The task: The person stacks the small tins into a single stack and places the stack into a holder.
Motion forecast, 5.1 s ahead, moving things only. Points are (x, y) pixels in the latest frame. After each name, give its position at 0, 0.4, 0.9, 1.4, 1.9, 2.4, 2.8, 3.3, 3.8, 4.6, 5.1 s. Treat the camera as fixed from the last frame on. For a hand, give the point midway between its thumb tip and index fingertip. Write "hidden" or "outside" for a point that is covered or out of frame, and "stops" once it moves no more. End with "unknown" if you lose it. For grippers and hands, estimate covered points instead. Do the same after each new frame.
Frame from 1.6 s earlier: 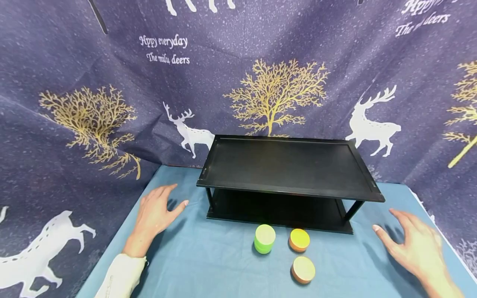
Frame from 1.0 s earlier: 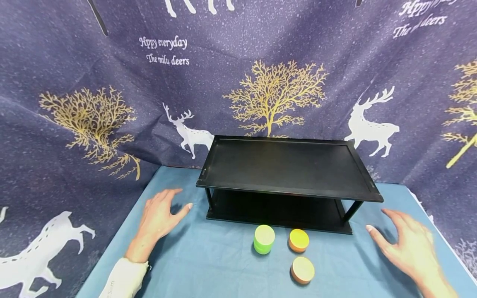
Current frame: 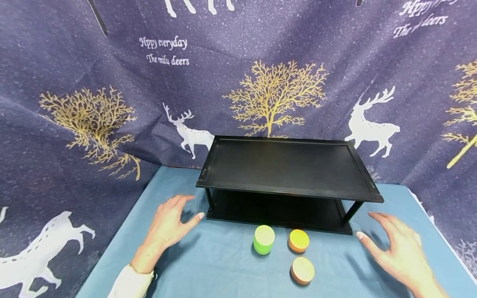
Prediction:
left hand: (196, 207) (200, 209) (205, 210) (210, 213) (217, 216) (223, 220) (231, 225) (239, 231) (246, 233) (256, 238) (261, 239)
right hand: (365, 225) (360, 228) (356, 230) (351, 232) (346, 233) (342, 235) (336, 238) (330, 241) (325, 245) (317, 252) (312, 257)

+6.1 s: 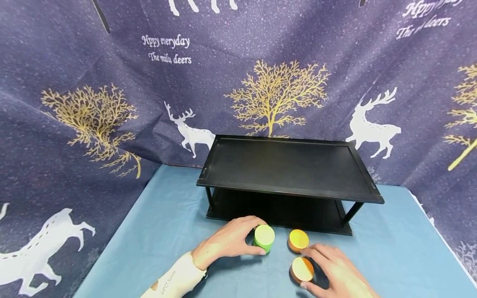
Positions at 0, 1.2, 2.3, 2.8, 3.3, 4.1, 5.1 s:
small orange tin with gold lid: (302, 271) (302, 271) (303, 267) (300, 260) (300, 253) (297, 242) (290, 235)
right hand: (299, 272) (300, 276) (299, 271) (297, 266) (296, 258) (293, 246) (287, 236)

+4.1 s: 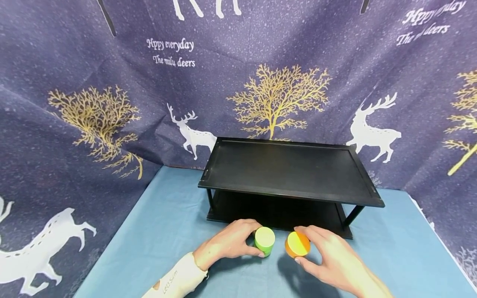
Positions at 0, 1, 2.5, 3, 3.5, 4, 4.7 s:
small orange tin with gold lid: (297, 244) (291, 237) (277, 230) (272, 230) (269, 231) stops
right hand: (294, 248) (288, 238) (273, 232) (269, 232) (265, 232) stops

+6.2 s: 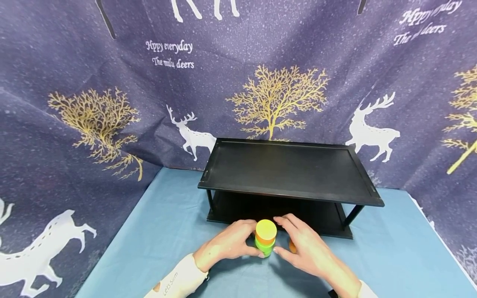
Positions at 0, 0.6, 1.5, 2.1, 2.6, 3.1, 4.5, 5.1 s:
small orange tin with gold lid: (293, 246) (293, 246) (293, 246) (293, 246) (299, 243) (300, 242) (302, 238) (303, 237)
right hand: (273, 236) (282, 239) (292, 245) (295, 246) (294, 247) (295, 246) (297, 242) (299, 239)

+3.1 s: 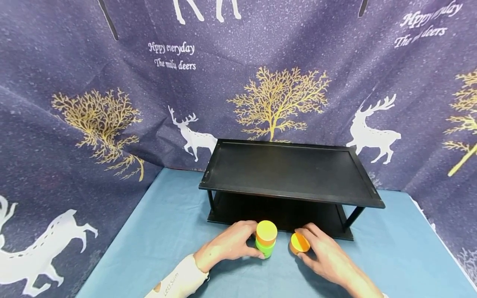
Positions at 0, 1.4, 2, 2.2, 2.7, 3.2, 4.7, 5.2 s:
small orange tin with gold lid: (300, 243) (303, 239) (303, 238) (303, 237) (302, 235) (300, 232) (299, 227) (297, 226)
right hand: (295, 247) (298, 243) (299, 240) (299, 239) (298, 237) (296, 235) (295, 229) (293, 227)

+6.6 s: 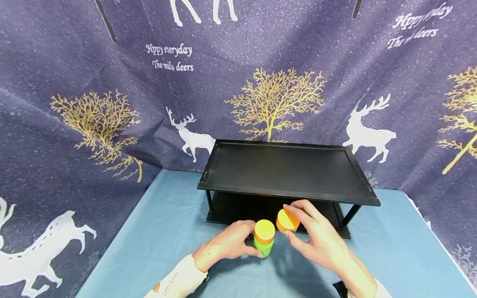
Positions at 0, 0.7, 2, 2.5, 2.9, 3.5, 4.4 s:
small orange tin with gold lid: (288, 220) (284, 219) (275, 220) (272, 220) (270, 220) (267, 223) (266, 224)
right hand: (284, 222) (281, 221) (271, 221) (269, 221) (266, 223) (263, 225) (262, 226)

